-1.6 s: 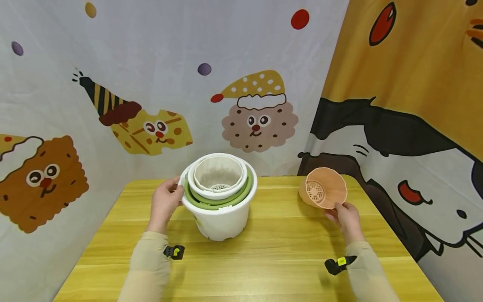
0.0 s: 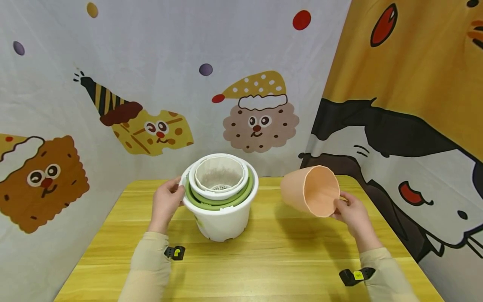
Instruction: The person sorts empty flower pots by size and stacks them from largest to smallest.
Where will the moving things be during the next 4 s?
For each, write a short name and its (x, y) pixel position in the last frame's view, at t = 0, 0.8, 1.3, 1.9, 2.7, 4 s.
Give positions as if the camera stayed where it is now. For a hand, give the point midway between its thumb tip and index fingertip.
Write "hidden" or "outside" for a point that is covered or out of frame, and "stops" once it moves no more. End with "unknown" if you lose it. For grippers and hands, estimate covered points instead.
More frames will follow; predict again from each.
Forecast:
small peach flower pot: (312, 190) (308, 170) (297, 154) (272, 145) (246, 146) (226, 160)
right hand: (337, 197) (337, 173) (327, 155) (303, 145) (274, 141) (249, 150)

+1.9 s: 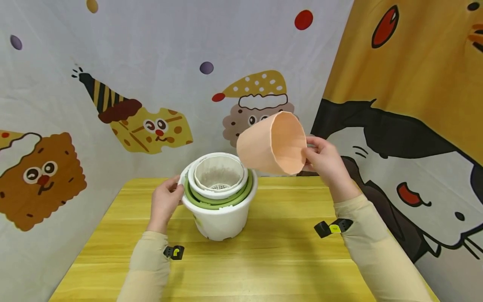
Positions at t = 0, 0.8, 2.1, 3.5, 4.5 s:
small peach flower pot: (272, 144) (247, 145) (226, 160) (220, 165) hidden
right hand: (303, 145) (275, 140) (249, 149) (243, 156) unknown

